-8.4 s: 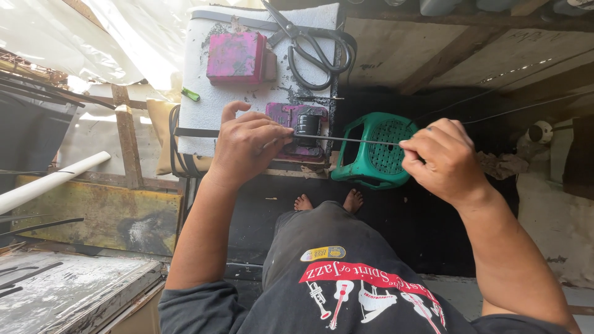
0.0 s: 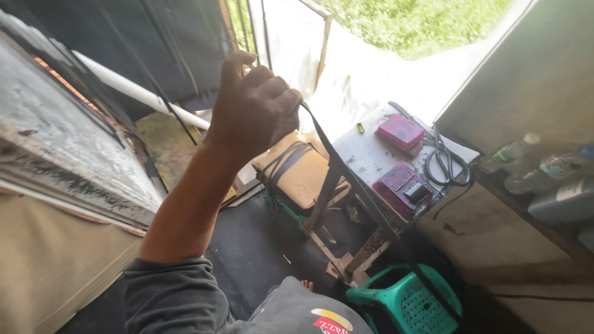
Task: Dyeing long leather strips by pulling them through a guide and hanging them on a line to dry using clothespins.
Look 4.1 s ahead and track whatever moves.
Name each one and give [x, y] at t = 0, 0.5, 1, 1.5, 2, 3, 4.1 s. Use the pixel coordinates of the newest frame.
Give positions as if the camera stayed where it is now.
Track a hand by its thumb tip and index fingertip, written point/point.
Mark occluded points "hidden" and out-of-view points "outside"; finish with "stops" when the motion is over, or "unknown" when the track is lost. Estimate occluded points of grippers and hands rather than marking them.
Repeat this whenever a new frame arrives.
long black leather strip: [357, 184] [303, 223] [209, 165] [128, 139] [89, 101] outside outside
left hand: [291, 98]/[293, 99] [237, 102]/[220, 106] [146, 95]/[142, 103] [103, 68]/[88, 72] [32, 23]/[18, 18] unknown

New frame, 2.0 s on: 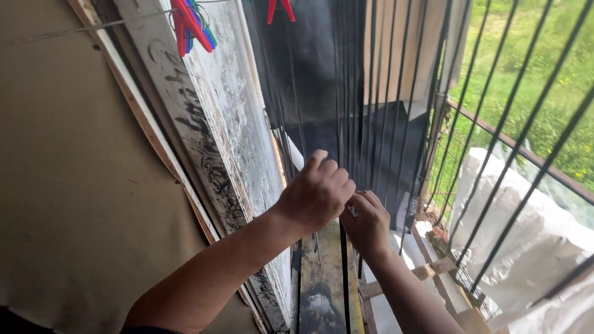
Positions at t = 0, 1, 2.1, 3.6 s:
long black leather strip: [344, 260] [302, 177] [279, 154] [252, 158]
green clothespin: hidden [216, 3] [222, 15] [214, 10]
left hand: [345, 192]/[342, 189] [187, 35]/outside outside/[216, 1] [185, 68]/[189, 46]
right hand: [344, 202]/[345, 202] [290, 123]/[290, 118] [263, 45]/[258, 44] [230, 68]/[223, 46]

